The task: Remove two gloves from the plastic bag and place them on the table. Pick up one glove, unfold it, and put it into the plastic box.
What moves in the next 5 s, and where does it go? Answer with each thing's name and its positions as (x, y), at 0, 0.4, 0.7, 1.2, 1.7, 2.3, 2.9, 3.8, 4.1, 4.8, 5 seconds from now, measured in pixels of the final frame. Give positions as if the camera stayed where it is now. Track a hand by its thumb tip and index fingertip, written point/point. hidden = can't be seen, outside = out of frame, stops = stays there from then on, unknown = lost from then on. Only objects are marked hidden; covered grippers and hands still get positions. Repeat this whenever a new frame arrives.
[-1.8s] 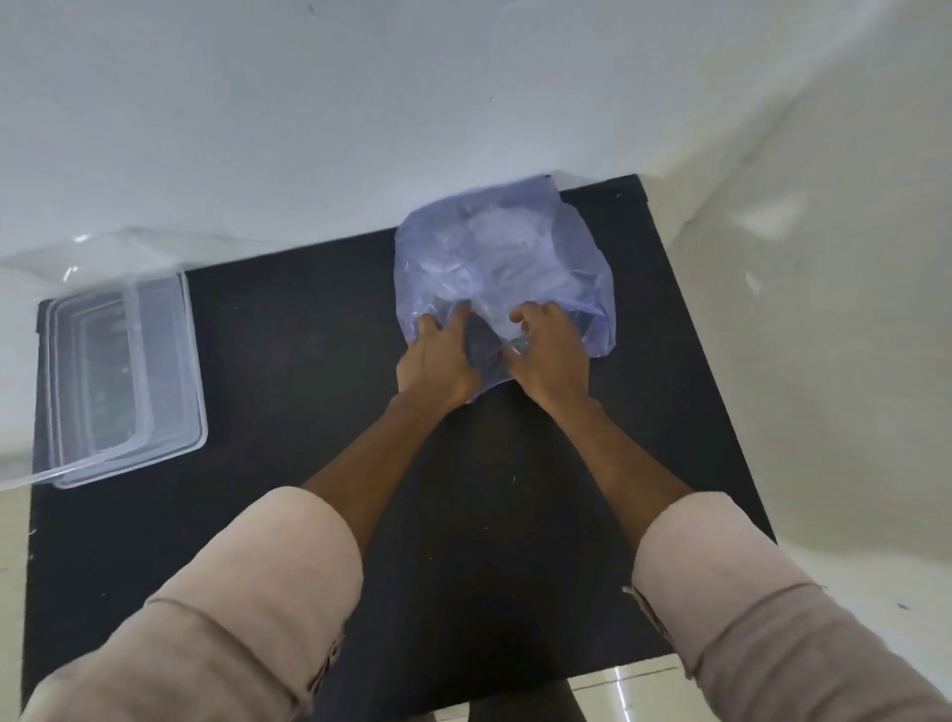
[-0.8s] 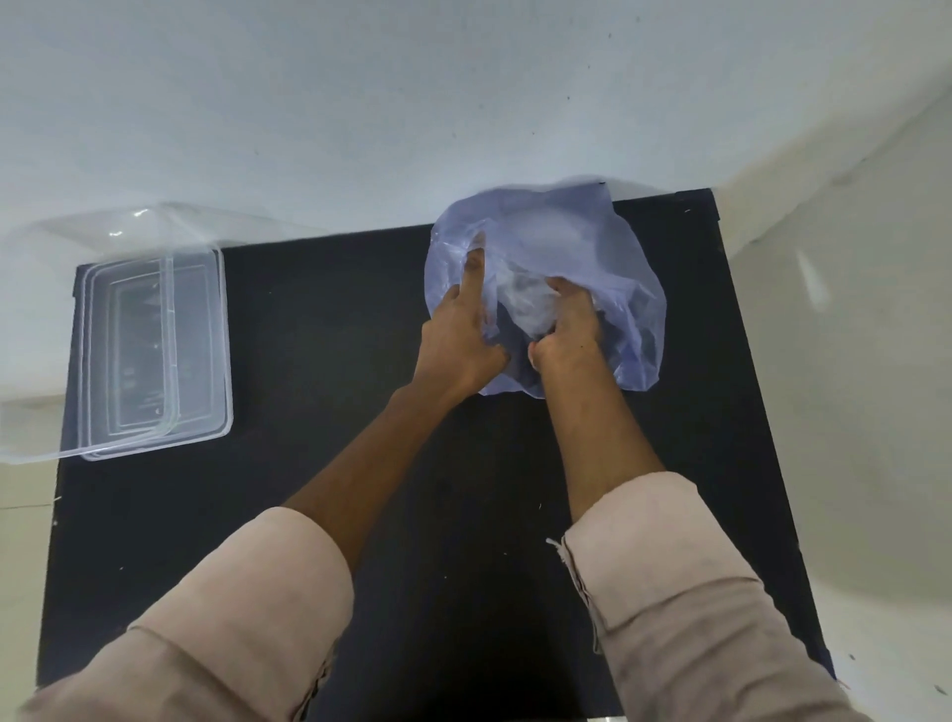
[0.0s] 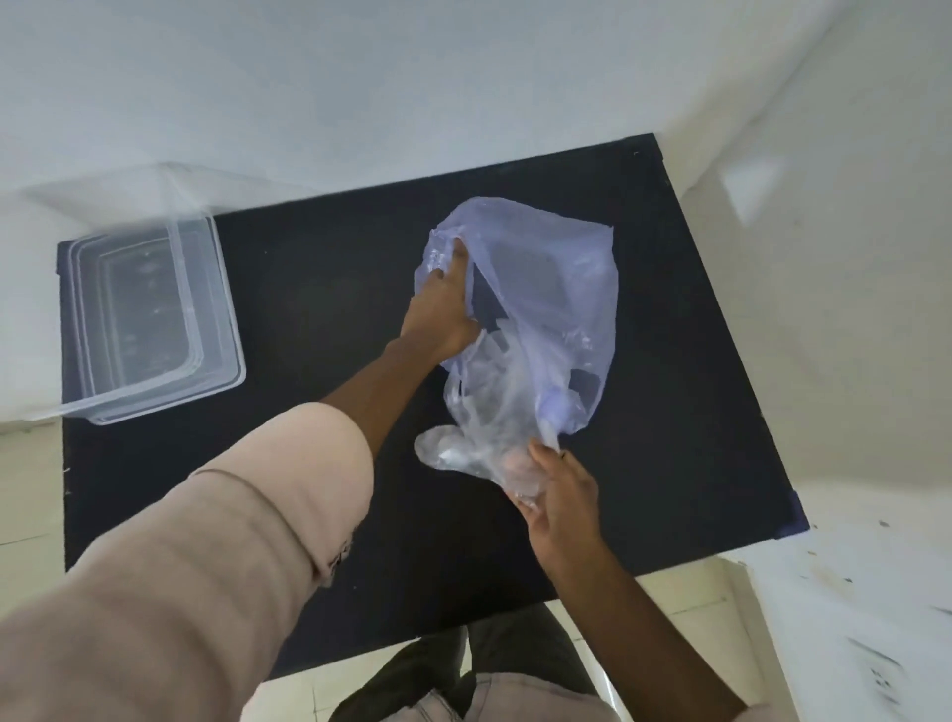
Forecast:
purple plastic bag: (533, 290) (503, 325) (492, 259) (490, 267) (464, 279) stops
clear plastic glove: (498, 405) (470, 447) (527, 330) (492, 438) (432, 490) (410, 520) (415, 509) (431, 501) (485, 448) (459, 466) (447, 526)
clear plastic glove: (498, 405) (474, 438) (529, 322) (491, 433) (433, 481) (419, 503) (417, 506) (430, 517) (433, 504) (434, 511) (434, 511)
left hand: (474, 320)/(459, 232) (459, 346)/(435, 260) (471, 319)/(429, 235) (460, 353)/(442, 293) (362, 538)/(363, 535) (354, 586)/(375, 605) (367, 597)/(373, 610) (426, 647)/(398, 570) (416, 642)/(399, 565) (383, 566)/(363, 503) (383, 520)/(367, 461)
right hand: (519, 450)/(516, 449) (511, 461)/(508, 458) (561, 337)/(561, 328) (496, 480)/(498, 478) (421, 557)/(418, 554) (372, 631)/(399, 592) (408, 558)/(409, 575) (458, 461)/(455, 457) (494, 382)/(491, 377) (442, 410)/(450, 415) (390, 458)/(407, 459)

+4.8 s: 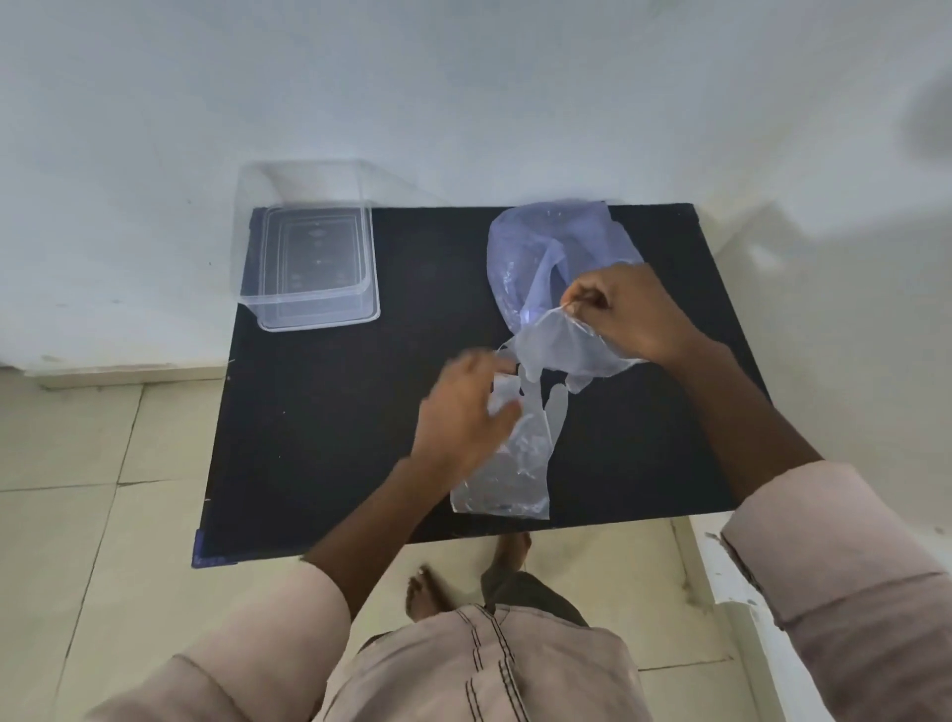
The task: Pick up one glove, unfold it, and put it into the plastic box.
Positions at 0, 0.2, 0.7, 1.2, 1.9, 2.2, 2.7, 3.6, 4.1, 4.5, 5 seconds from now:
clear plastic glove: (573, 345) (584, 347) (556, 290) (589, 277) (580, 305) (496, 318) (330, 350) (298, 215) (262, 96) (268, 120) (304, 215)
left hand: (522, 392)/(510, 355) (554, 325)/(542, 299) (534, 251)/(531, 256) (484, 295)/(463, 232) (521, 277)/(518, 265) (406, 280)/(420, 285) (216, 325)/(245, 337) (211, 140)/(223, 142) (171, 18)/(188, 39) (220, 162)/(227, 163) (264, 251)/(266, 255)
right hand: (572, 300)/(571, 311) (561, 293)/(564, 304) (611, 281)/(612, 254) (653, 189)/(645, 197) (635, 222)/(624, 238) (555, 244)/(549, 259) (381, 294)/(368, 310) (311, 125)/(298, 116) (281, 20)/(269, 14) (301, 146)/(299, 157) (322, 229)/(327, 239)

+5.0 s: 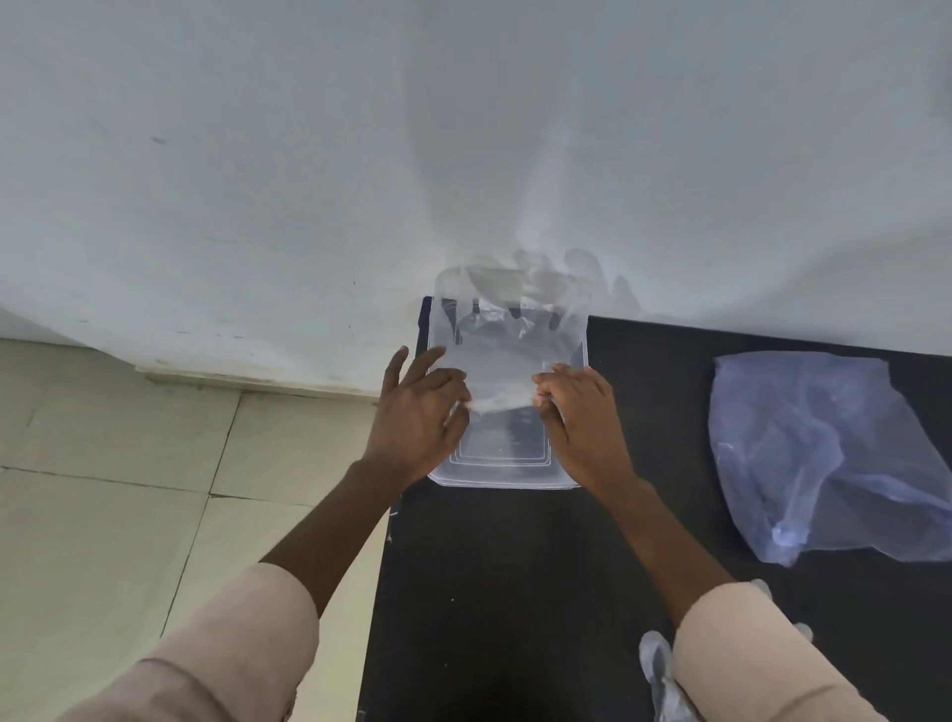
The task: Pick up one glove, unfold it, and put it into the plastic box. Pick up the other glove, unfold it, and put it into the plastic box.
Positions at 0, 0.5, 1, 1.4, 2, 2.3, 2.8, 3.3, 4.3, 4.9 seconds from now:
clear plastic glove: (506, 345) (505, 372) (504, 396) stops
clear plastic glove: (666, 685) (666, 685) (666, 685) (666, 685) (666, 685) (666, 685) (710, 674) (692, 655) stops
left hand: (462, 404)/(461, 404) (474, 436)/(468, 430) (473, 452)/(454, 441) (488, 435)/(490, 409) (608, 491)/(624, 493) (684, 705)/(699, 682) outside outside outside outside
right hand: (545, 395)/(538, 394) (544, 435)/(538, 423) (556, 453)/(556, 455) (559, 433)/(529, 406) (651, 488)/(636, 482) (724, 704)/(710, 704) outside outside outside outside

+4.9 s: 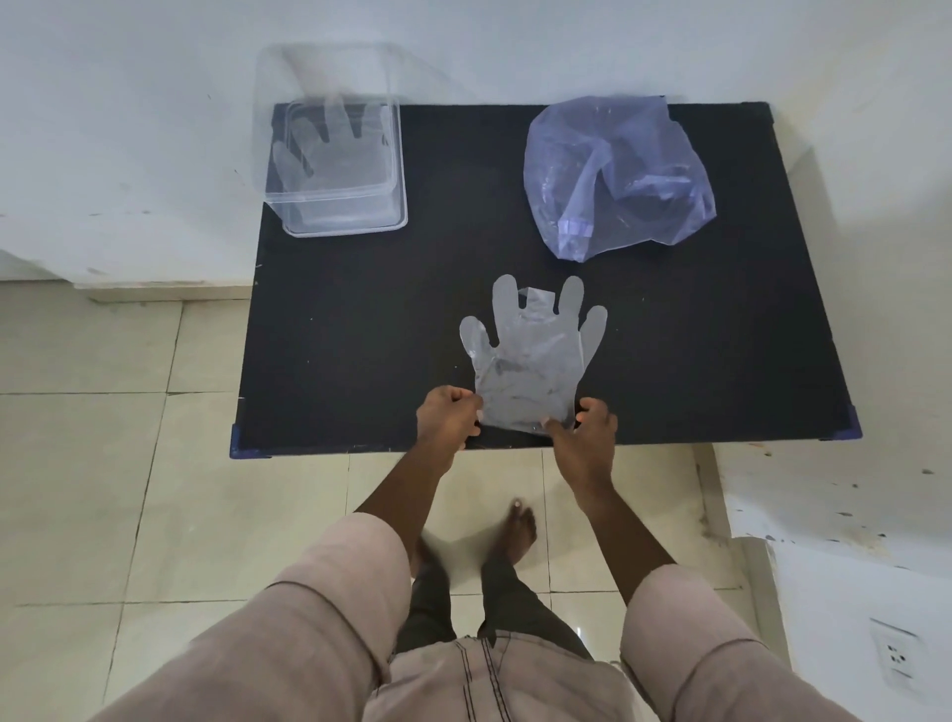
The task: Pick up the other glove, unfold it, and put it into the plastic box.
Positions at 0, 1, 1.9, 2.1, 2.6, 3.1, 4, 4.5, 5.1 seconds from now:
clear plastic glove: (531, 360) (558, 360) (548, 346) (550, 358) (542, 349) (524, 289) (509, 288) (490, 291) (416, 257)
left hand: (477, 401)/(479, 403) (494, 353)/(492, 343) (480, 291)/(492, 208) (483, 274)/(509, 218) (476, 239)/(480, 244) (427, 276)/(436, 279) (430, 234)/(459, 217) (396, 244)/(412, 246) (315, 190)/(333, 192)
right hand: (545, 421)/(580, 403) (545, 422)/(564, 400) (548, 313)/(544, 308) (555, 317)/(556, 313) (591, 274)/(587, 284) (563, 216)/(547, 221) (513, 237)/(500, 258) (514, 240)/(503, 247) (428, 189)/(409, 195)

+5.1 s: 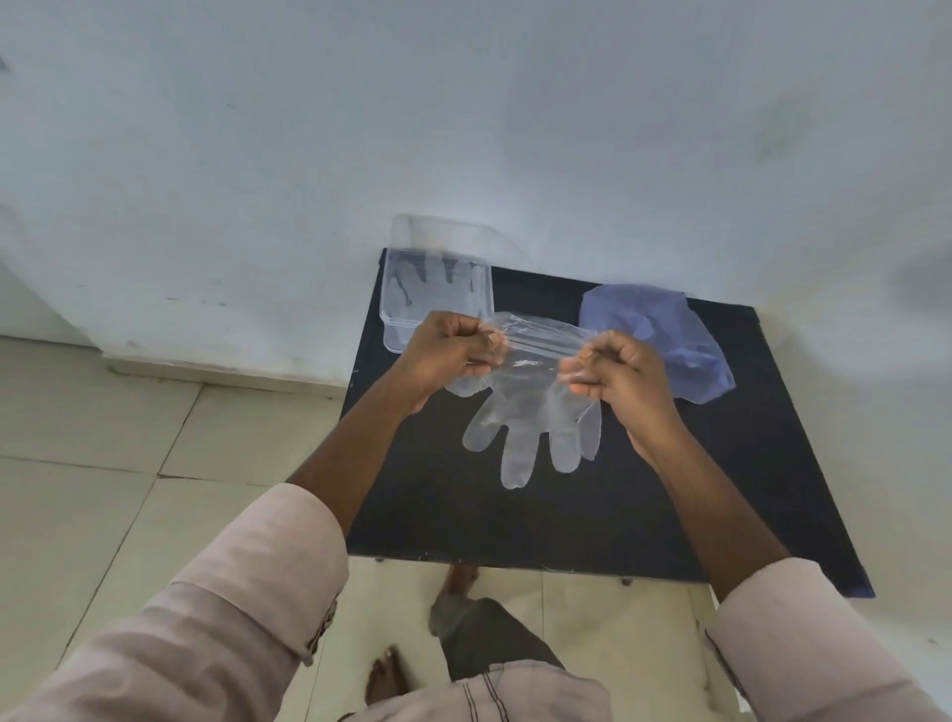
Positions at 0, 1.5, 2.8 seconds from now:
clear plastic glove: (531, 390) (445, 210) (439, 287)
left hand: (492, 335)/(499, 338) (410, 233)/(411, 236) (416, 305)/(406, 309)
right hand: (582, 349)/(577, 353) (466, 249)/(465, 251) (470, 314)/(458, 312)

